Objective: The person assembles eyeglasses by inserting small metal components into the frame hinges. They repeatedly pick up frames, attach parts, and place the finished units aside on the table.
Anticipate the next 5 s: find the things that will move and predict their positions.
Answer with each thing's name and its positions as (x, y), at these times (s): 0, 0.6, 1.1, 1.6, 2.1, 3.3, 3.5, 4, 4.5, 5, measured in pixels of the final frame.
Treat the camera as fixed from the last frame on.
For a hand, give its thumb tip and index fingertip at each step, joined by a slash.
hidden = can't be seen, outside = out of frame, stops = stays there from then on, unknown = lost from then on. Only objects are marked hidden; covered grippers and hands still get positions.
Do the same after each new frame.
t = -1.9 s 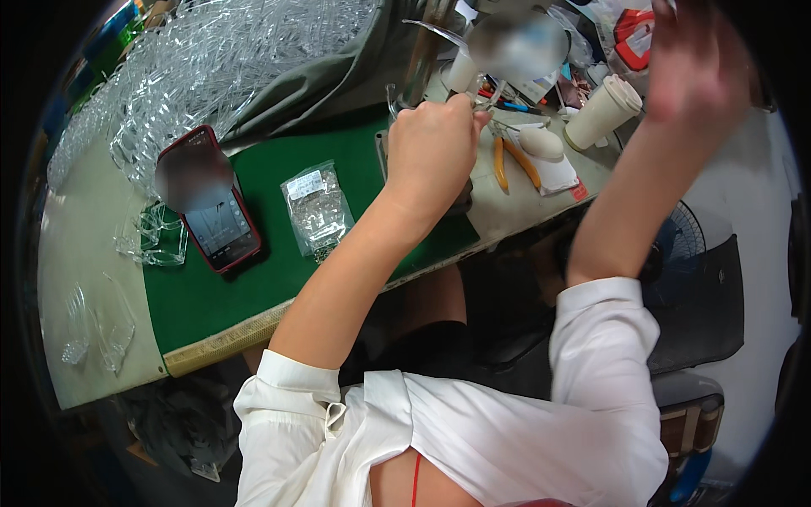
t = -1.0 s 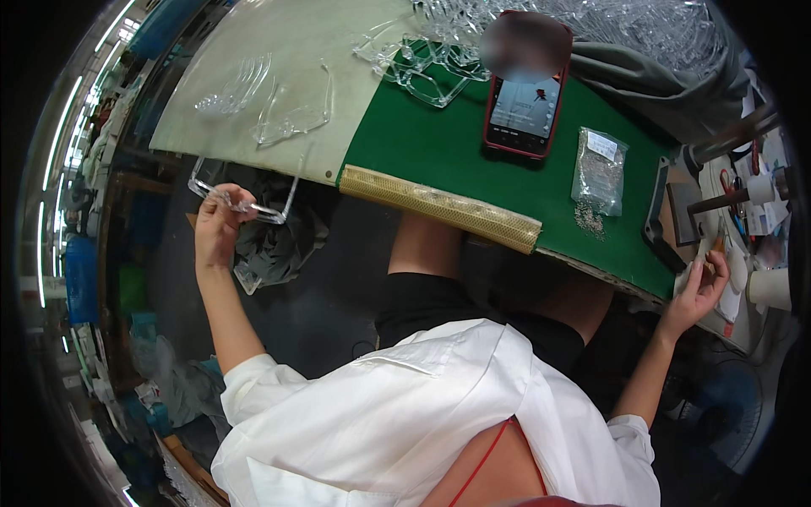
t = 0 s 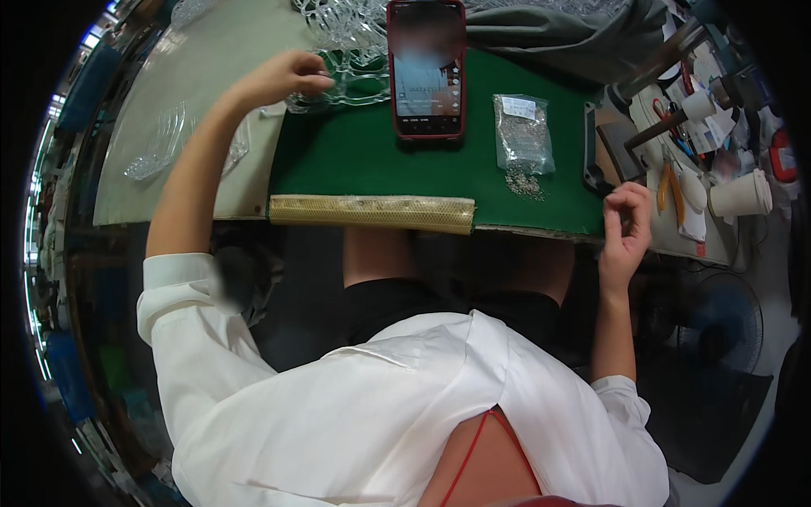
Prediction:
clear eyeglass frame: (317, 76) (246, 85) (402, 205) (408, 208) (456, 244) (576, 232) stops
left hand: (331, 82)/(321, 83) (181, 43)/(226, 37) (421, 232)/(418, 146) (428, 225)/(424, 143) (477, 280)/(477, 165) (578, 271)/(596, 182) (580, 271)/(596, 181) (578, 268)/(595, 179) (571, 256)/(585, 168) (576, 263)/(598, 173)
right hand: (607, 201)/(609, 198) (557, 207)/(554, 192) (560, 190)/(557, 185) (552, 196)/(555, 189) (561, 200)/(567, 197) (590, 231)/(603, 212) (591, 230)/(604, 211) (592, 232)/(605, 217) (588, 227)/(608, 211) (597, 245)/(609, 194)

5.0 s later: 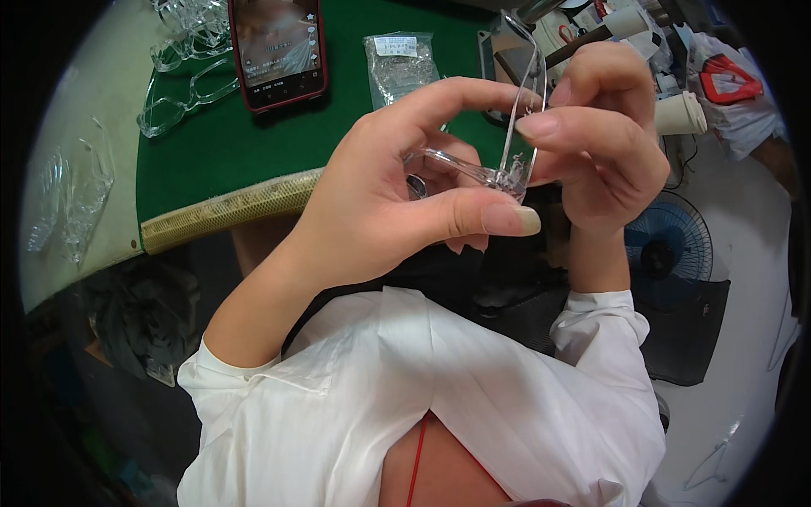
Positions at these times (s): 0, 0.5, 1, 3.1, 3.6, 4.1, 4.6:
clear eyeglass frame: (488, 175) (484, 167) (486, 164) (570, 38) (208, 262) (241, 188) (269, 191)
left hand: (496, 221)/(509, 100) (522, 215)/(509, 98) (516, 210)/(507, 95) (581, 68)/(601, 38) (114, 189)/(149, 114) (257, 218)/(268, 68) (283, 202)/(270, 72)
right hand: (523, 193)/(531, 123) (525, 195)/(504, 121) (553, 128)/(537, 51) (701, 103)/(700, 81) (461, 164)/(455, 145) (458, 148)/(459, 140) (455, 146)/(456, 139)

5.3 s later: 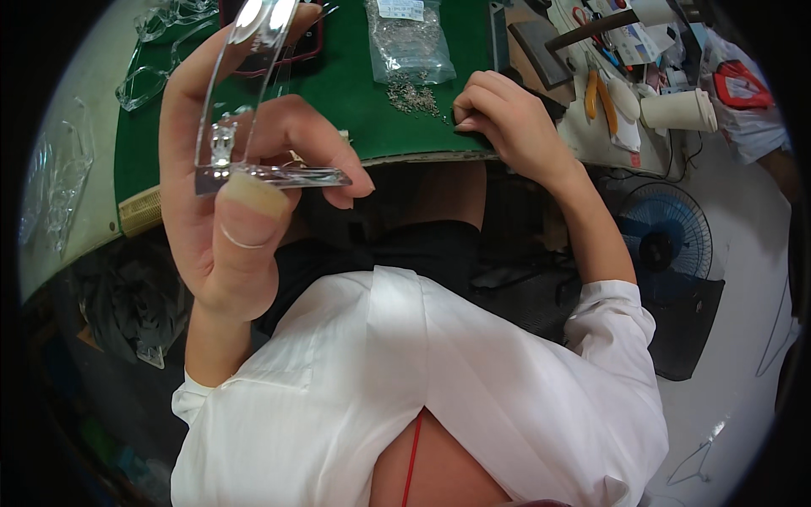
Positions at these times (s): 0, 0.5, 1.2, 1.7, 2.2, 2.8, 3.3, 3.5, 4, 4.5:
clear eyeglass frame: (247, 171) (493, 142) (512, 151) (502, 140) (495, 122) (495, 117) (494, 113) (491, 111) (492, 110) (482, 105)
left hand: (241, 198)/(269, 24) (495, 174)/(491, 61) (521, 188)/(519, 75) (528, 170)/(514, 67) (528, 155)/(507, 55) (533, 149)/(510, 56) (531, 146)/(511, 54) (523, 141)/(505, 54) (524, 139)/(502, 48) (522, 134)/(497, 36)
right hand: (460, 122)/(469, 112) (566, 114)/(561, 97) (530, 134)/(547, 110) (546, 184)/(545, 89) (523, 221)/(523, 79) (523, 217)/(520, 72) (519, 219)/(514, 72) (518, 207)/(518, 68) (515, 207)/(511, 69) (554, 141)/(538, 64)

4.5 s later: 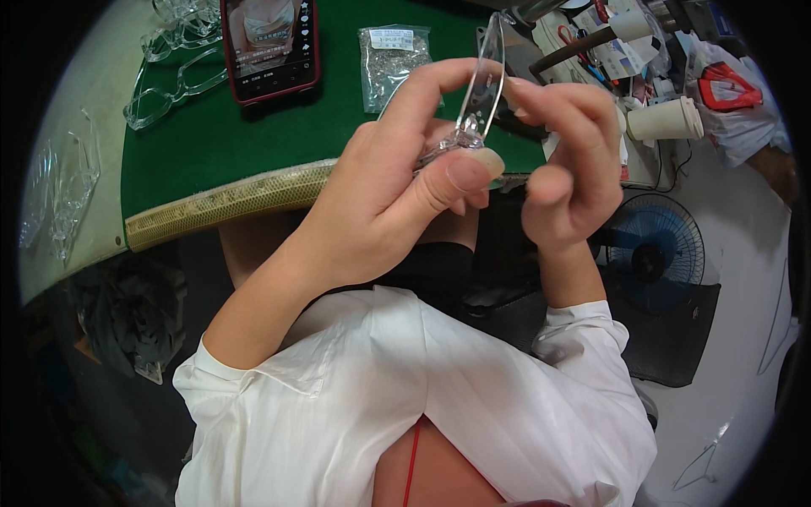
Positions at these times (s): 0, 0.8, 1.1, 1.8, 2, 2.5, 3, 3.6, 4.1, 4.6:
clear eyeglass frame: (461, 137) (389, 89) (385, 89) (484, 163) (488, 165) (489, 145) (599, 58) (648, 44) (639, 48) (538, 49)
left hand: (492, 164)/(476, 69) (388, 101)/(410, 9) (384, 109)/(407, 13) (508, 188)/(491, 94) (514, 193)/(495, 99) (526, 175)/(493, 70) (543, 85)/(530, 73) (606, 65)/(581, 63) (612, 66)/(587, 62) (411, 35)/outside
right hand: (526, 166)/(513, 95) (441, 122)/(454, 118) (446, 123)/(455, 122) (520, 151)/(521, 134) (505, 151)/(517, 131) (524, 138)/(522, 112) (609, 55)/(587, 44) (667, 46)/(656, 39) unknown

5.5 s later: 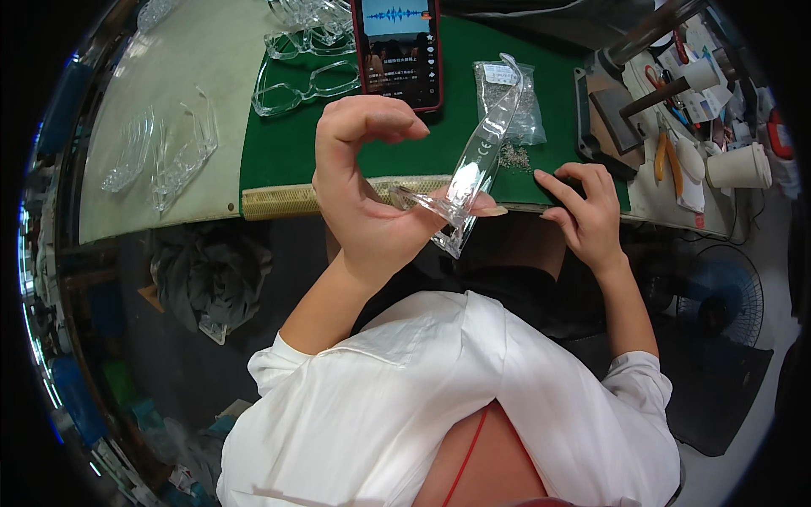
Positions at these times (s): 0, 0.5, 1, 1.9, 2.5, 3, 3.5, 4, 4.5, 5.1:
clear eyeglass frame: (450, 203) (113, 334) (167, 229) (175, 161) stops
clear eyeglass frame: (305, 91) (305, 91) (305, 91) (269, 52) (314, 172) (371, 194) (389, 203) (525, 209) (573, 223) (573, 218)
left hand: (484, 191)/(401, 114) (93, 316)/(82, 247) (169, 228)/(172, 211) (251, 41)/(253, 43) (323, 190)/(320, 105) (395, 223)/(386, 134) (413, 233)/(390, 120) (524, 237)/(543, 133) (571, 251)/(589, 150) (571, 245)/(589, 151)
right hand: (544, 211)/(544, 172) (551, 195)/(556, 169) (553, 190)/(557, 169) (563, 180)/(557, 165) (555, 177)/(556, 170) (559, 176)/(553, 169) (545, 174)/(550, 169) (589, 162)/(589, 162) (590, 204)/(604, 192) (589, 211)/(604, 189)

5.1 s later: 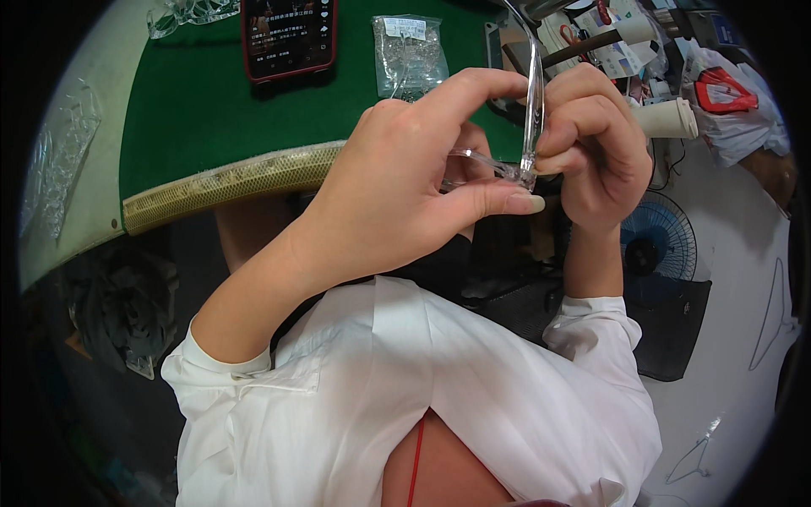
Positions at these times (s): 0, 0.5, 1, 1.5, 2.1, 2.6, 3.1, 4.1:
clear eyeglass frame: (504, 169) (507, 167) (508, 161) (541, 99) (621, 49) (617, 41) (630, 39) (233, 190)
left hand: (504, 200)/(519, 93) (513, 205)/(522, 87) (516, 203)/(521, 85) (540, 124)/(544, 28) (600, 63)/(602, 59) (604, 57)/(603, 52) (611, 84)/(632, 37) (233, 239)/(250, 41)
right hand: (526, 159)/(542, 134) (529, 152)/(544, 129) (528, 151)/(548, 125) (580, 119)/(552, 77) (663, 63)/(641, 51) unknown

